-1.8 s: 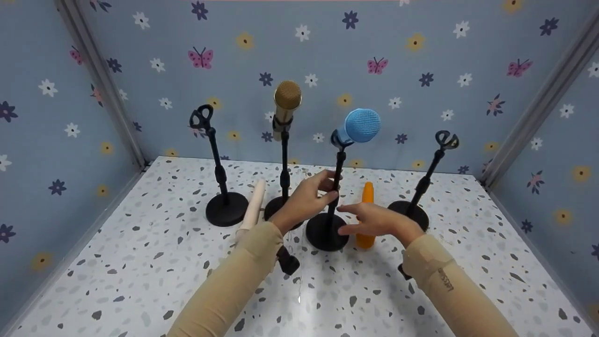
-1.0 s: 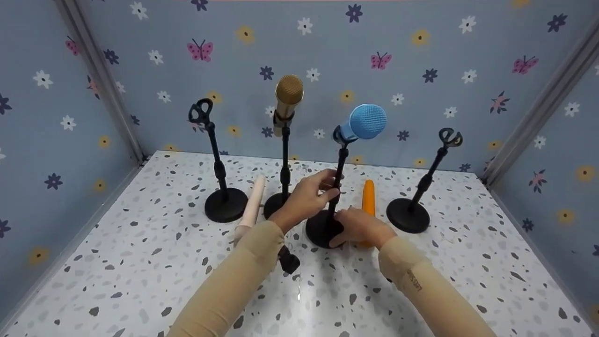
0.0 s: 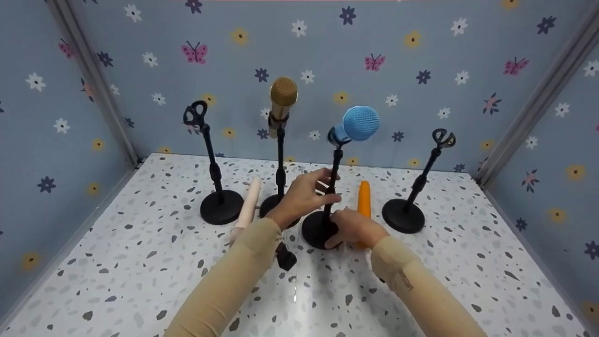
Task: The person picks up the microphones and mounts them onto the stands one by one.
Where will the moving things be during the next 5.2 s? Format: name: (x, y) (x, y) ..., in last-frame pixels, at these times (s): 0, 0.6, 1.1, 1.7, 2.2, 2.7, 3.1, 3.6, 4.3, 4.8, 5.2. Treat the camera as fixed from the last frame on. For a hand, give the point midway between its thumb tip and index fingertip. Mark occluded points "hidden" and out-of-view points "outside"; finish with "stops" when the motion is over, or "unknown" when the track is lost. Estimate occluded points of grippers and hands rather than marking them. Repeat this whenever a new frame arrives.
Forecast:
blue microphone: (355, 126) (355, 126) (357, 127) (357, 126) (355, 127) (355, 128) (355, 129) (355, 138) (352, 162) (343, 158) (343, 157)

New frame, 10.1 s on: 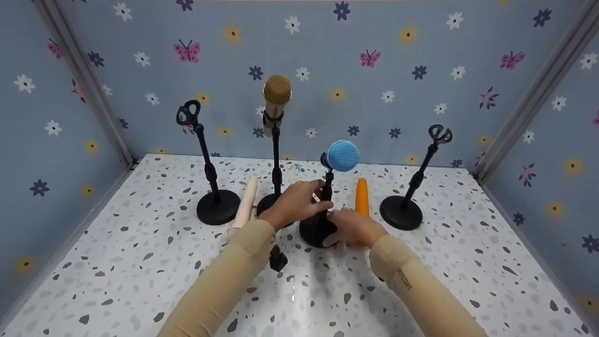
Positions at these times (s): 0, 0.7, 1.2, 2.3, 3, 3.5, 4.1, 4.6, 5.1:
blue microphone: (341, 156) (340, 156) (341, 156) (343, 135) (342, 124) stops
black microphone stand: (325, 204) (325, 203) (325, 203) (331, 182) (333, 173) stops
left hand: (324, 195) (308, 231) (307, 231) (312, 207) (312, 198) (310, 199) (309, 200) (310, 204) (295, 215)
right hand: (318, 230) (319, 232) (318, 232) (321, 212) (322, 204) (321, 203) (323, 203) (332, 204) (352, 201)

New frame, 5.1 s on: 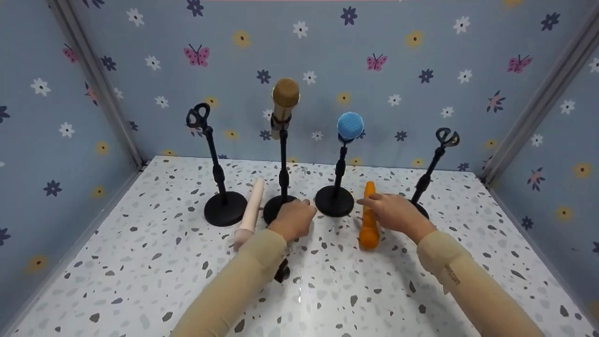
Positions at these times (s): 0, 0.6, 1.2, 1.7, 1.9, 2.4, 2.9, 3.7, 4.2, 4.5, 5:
orange microphone: (369, 216) (369, 216) (369, 218) (370, 222) (368, 220) (371, 201) (385, 193) (422, 211) (433, 218) (439, 219) (470, 227)
left hand: (301, 217) (288, 215) (288, 215) (288, 216) (288, 215) (289, 214) (289, 214) (290, 212) (289, 212) (302, 215) (387, 191)
right hand: (358, 204) (358, 214) (360, 213) (361, 218) (361, 215) (363, 198) (372, 193) (405, 209) (414, 215) (418, 214) (449, 218)

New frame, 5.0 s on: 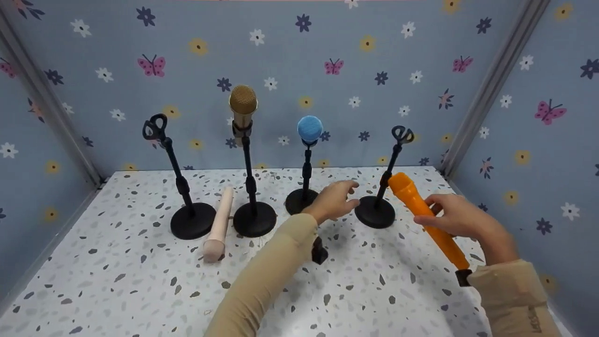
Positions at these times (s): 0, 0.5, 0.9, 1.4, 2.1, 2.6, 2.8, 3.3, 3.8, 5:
orange microphone: (427, 218) (430, 227) (429, 227) (422, 224) (401, 191) (382, 178) (373, 174) (364, 158) (369, 133) (344, 129)
black microphone stand: (386, 180) (386, 180) (386, 178) (380, 183) (350, 197) (317, 203) (304, 205) (297, 203) stops
left hand: (352, 189) (377, 170) (381, 171) (378, 178) (351, 193) (317, 200) (305, 201) (298, 197) (298, 193) (299, 189)
right hand: (409, 211) (412, 218) (412, 217) (407, 215) (388, 185) (370, 171) (358, 168) (348, 156) (348, 135) (318, 131)

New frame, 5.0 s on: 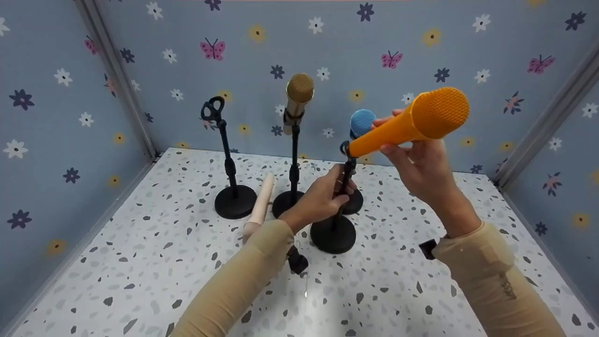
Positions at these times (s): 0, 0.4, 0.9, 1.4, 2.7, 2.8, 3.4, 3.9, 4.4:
orange microphone: (409, 125) (394, 127) (367, 149) (385, 144) (383, 152) (382, 151) (380, 151) (372, 149) (367, 149)
right hand: (380, 125) (366, 130) (351, 146) (355, 144) (356, 149) (356, 149) (356, 150) (348, 147) (345, 147)

